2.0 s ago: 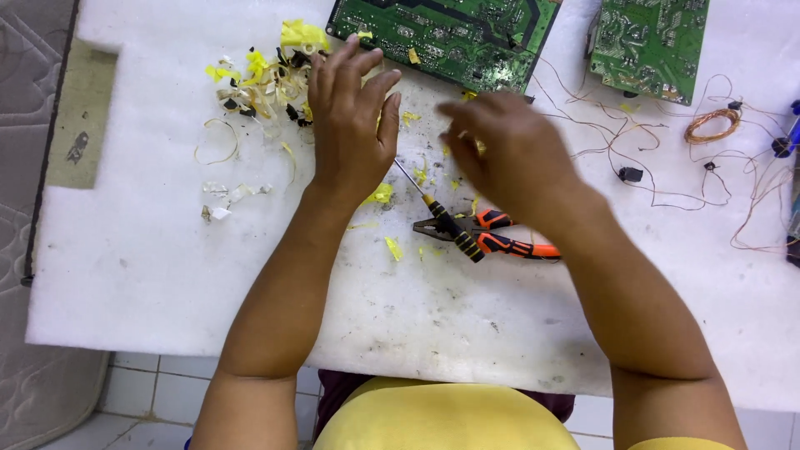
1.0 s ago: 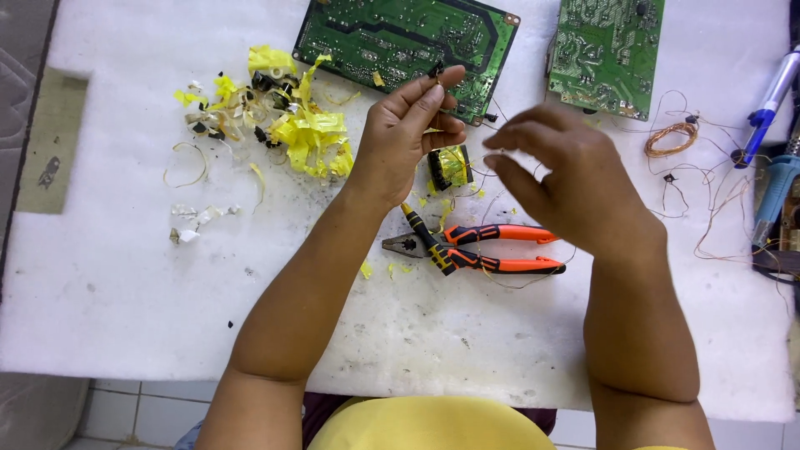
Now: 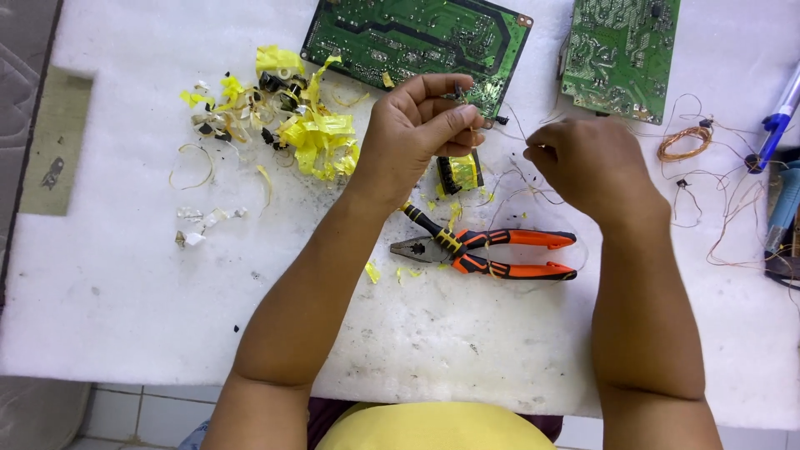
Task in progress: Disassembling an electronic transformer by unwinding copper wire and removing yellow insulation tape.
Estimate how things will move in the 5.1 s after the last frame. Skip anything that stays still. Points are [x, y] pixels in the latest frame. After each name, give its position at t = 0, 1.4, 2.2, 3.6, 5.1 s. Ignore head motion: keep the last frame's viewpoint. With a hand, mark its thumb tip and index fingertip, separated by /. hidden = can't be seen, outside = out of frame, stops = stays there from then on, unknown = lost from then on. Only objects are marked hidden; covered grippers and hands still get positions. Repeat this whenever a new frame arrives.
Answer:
long thin copper wire strands: [506, 140] [504, 162] [510, 148] [507, 171] [462, 58]
left hand: [473, 112]/[470, 86] [458, 94]/[457, 56] [470, 108]/[451, 61] [495, 178]/[520, 168] [169, 13]/[174, 10]
right hand: [531, 147]/[531, 151] [547, 126]/[519, 165] [526, 150]/[525, 161] [505, 195]/[498, 180] [652, 100]/[643, 90]

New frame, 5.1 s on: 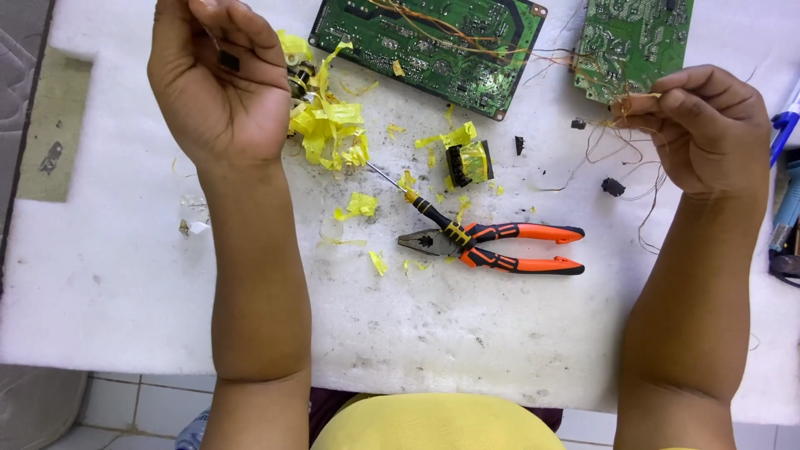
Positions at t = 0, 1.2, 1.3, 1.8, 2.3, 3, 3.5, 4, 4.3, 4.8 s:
long thin copper wire strands: [481, 48] [511, 128] [508, 124] [487, 100] [448, 66] [491, 31] [463, 34] [426, 42] [447, 28] [436, 42]
left hand: outside [528, 157]/[542, 164] [521, 147]/[535, 152] [477, 116]/[485, 120] [445, 72]/[463, 76] [281, 7]/[298, 5] [137, 8]/[139, 8] outside/[318, 11] outside/[351, 21] outside/[339, 31]
right hand: [668, 96]/[660, 86] [572, 127]/[568, 109] [577, 144]/[579, 103] [608, 130]/[614, 100] [533, 160]/[536, 156] [784, 71]/[757, 74] unknown

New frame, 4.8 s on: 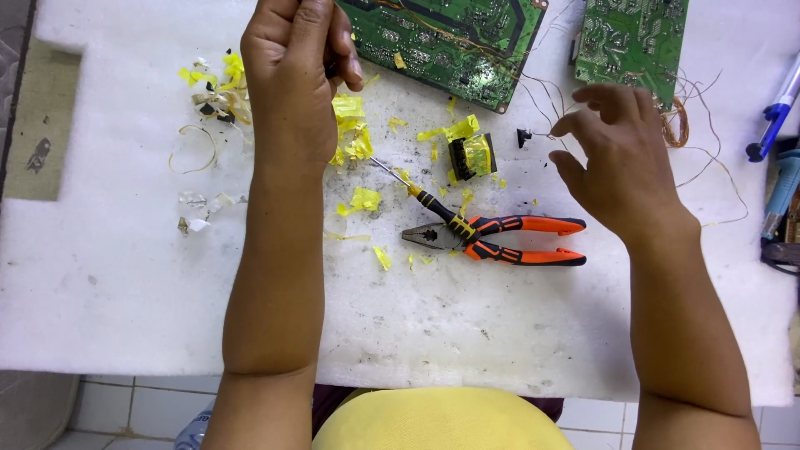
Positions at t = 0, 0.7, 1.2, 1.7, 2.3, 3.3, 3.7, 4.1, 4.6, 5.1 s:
long thin copper wire strands: [438, 35] [468, 44] [502, 89] [486, 65] [461, 52] [481, 49] [458, 25] [545, 165] [563, 164] [551, 165]
left hand: outside/[339, 24] [460, 55]/[474, 58] [498, 92]/[502, 93] [486, 77]/[500, 81] [439, 42]/[459, 48] [318, 15]/[334, 25] [410, 50]/[428, 60] [539, 178]/[543, 197] [544, 187]/[543, 206] [530, 170]/[530, 192]
right hand: [558, 154]/[562, 130] [557, 138]/[547, 134] [533, 141]/[534, 110] [539, 140]/[515, 122] [551, 147]/[534, 132] [747, 74]/[748, 82] unknown

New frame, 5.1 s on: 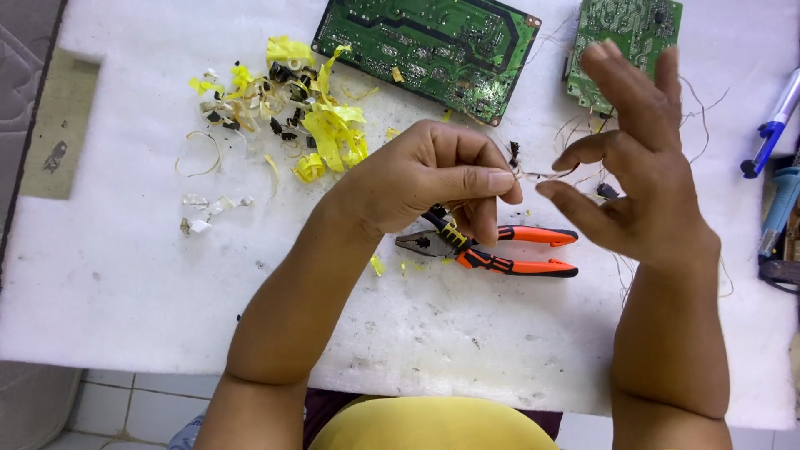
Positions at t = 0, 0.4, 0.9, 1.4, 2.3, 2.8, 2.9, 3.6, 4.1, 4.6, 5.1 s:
long thin copper wire strands: [531, 175] [522, 183] [532, 125] [402, 55] [439, 64] [547, 171] [523, 152] [528, 133] [524, 163] [479, 127] [444, 76]
small copper wire coil: [667, 139] [667, 139] [667, 139] [667, 139] [667, 139] [667, 139] [667, 139] [667, 139] [667, 139] [640, 162] [586, 188]
left hand: [510, 180]/[513, 201] [530, 206]/[524, 223] [487, 131]/[516, 133] [399, 52]/outside [452, 89]/[461, 35] [524, 184]/[547, 185] [512, 169]/[533, 171] [510, 153]/[536, 126] [524, 158]/[525, 182] [463, 100]/[487, 111] [455, 88]/[465, 57]
right hand: [538, 182]/[562, 165] [531, 197]/[517, 177] [558, 134]/[572, 147] [499, 207]/[483, 180] [483, 191]/[469, 170] [566, 161]/[567, 148] [539, 162]/[539, 138] [536, 163]/[541, 158] [538, 162]/[524, 143] [520, 160]/[514, 127] [501, 209]/[490, 193]

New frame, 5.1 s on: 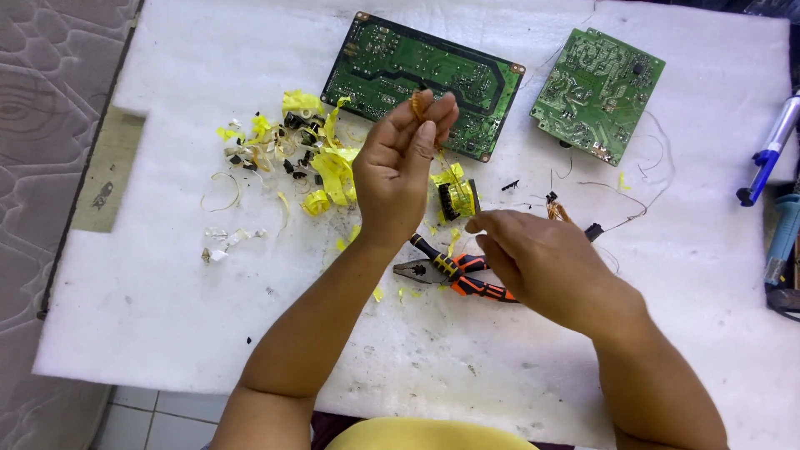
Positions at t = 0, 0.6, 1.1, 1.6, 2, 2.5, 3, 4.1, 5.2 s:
long thin copper wire strands: [425, 119] [455, 136] [417, 126] [524, 188] [457, 147] [507, 164] [470, 169] [491, 188] [463, 162]
small copper wire coil: [560, 215] [512, 231] stops
left hand: [434, 130]/[442, 103] [435, 131]/[446, 155] [399, 111]/[423, 101] [505, 204]/[522, 192] [450, 148]/[472, 121] [493, 184]/[510, 166] [443, 167]/[474, 164] [484, 202]/[492, 197] [451, 163]/[476, 158]
right hand: [484, 236]/[474, 220] [532, 195]/[530, 159] [507, 191]/[489, 176] [545, 191]/[546, 178] [487, 210]/[469, 182] [520, 213]/[509, 198] [523, 177]/[503, 137] [570, 198]/[556, 180] [490, 173]/[478, 158]

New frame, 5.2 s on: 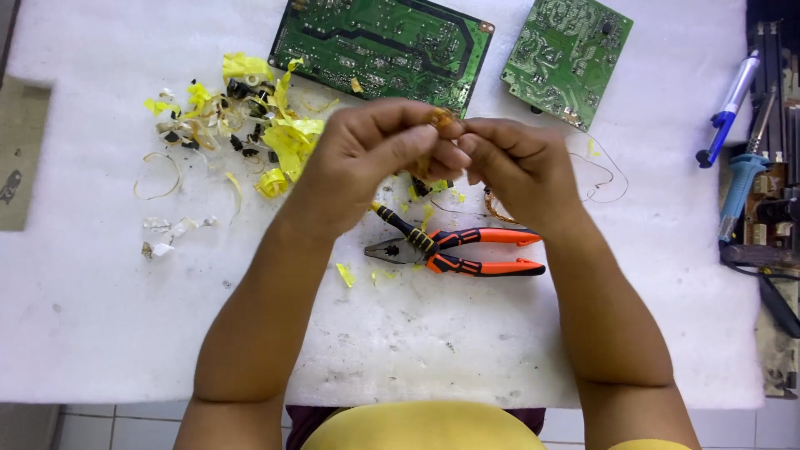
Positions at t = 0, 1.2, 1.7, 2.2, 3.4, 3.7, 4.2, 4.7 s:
long thin copper wire strands: [438, 131] [325, 70] [506, 197] [483, 154] [448, 103] [456, 101] [458, 101] [401, 91]
left hand: [425, 132]/[452, 126] [289, 51]/[315, 15] [486, 193]/[512, 190] [475, 174]/[475, 173] [452, 130]/[462, 90] [461, 130]/[471, 95] [450, 131]/[462, 103] [398, 89]/[415, 70]
right hand: [466, 143]/[452, 127] [523, 147]/[499, 146] [561, 112]/[549, 106] [495, 170]/[499, 168] [463, 148]/[450, 134] [458, 143]/[449, 117] [492, 149]/[472, 104] [515, 165]/[516, 158]

